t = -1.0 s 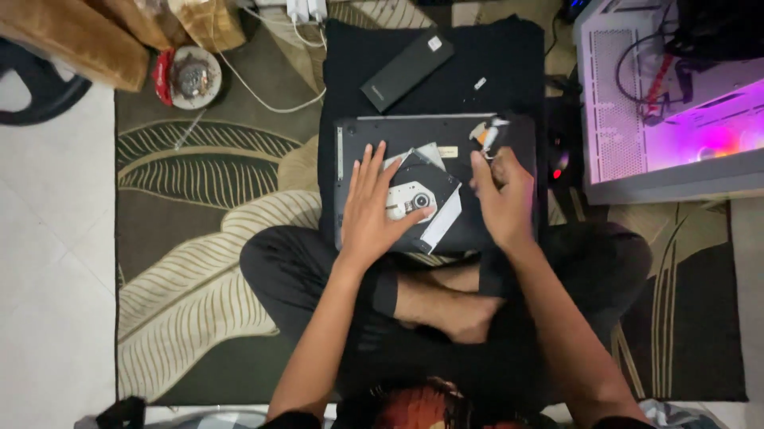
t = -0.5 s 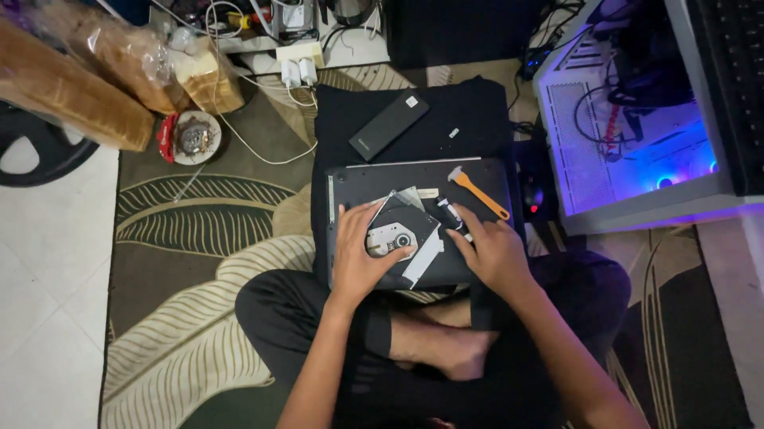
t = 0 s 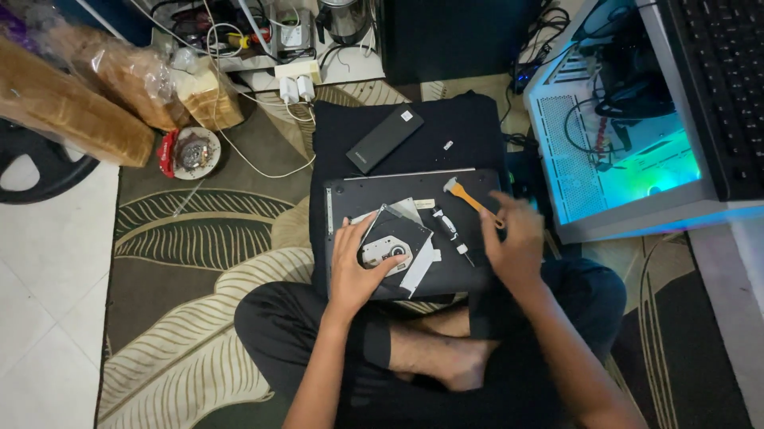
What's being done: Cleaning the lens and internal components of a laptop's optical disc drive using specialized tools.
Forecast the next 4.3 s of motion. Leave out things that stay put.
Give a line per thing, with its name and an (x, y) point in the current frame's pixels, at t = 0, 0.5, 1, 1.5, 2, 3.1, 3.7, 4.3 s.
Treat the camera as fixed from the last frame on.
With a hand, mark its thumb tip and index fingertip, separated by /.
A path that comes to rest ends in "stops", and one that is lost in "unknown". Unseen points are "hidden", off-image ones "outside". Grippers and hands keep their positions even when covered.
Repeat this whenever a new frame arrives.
black and silver optical disc drive: (392, 247) (386, 247) (375, 238) (394, 244) stops
orange-handled brush: (473, 203) (474, 204) (518, 219) (448, 244) (382, 276) hidden (491, 205) (474, 205)
left hand: (405, 260)/(375, 215) (383, 252)/(361, 219) (344, 242)/(346, 222) (342, 228)/(389, 221) (354, 216)/(392, 210) (351, 225)/(387, 213) (339, 228)/(392, 223) (382, 247)/(399, 227)
right hand: (483, 212)/(490, 197) (477, 214)/(489, 215) (525, 221)/(527, 218) (443, 248)/(433, 236) (378, 281)/(373, 279) (439, 265)/(440, 271) (492, 203)/(500, 204) (458, 228)/(473, 229)

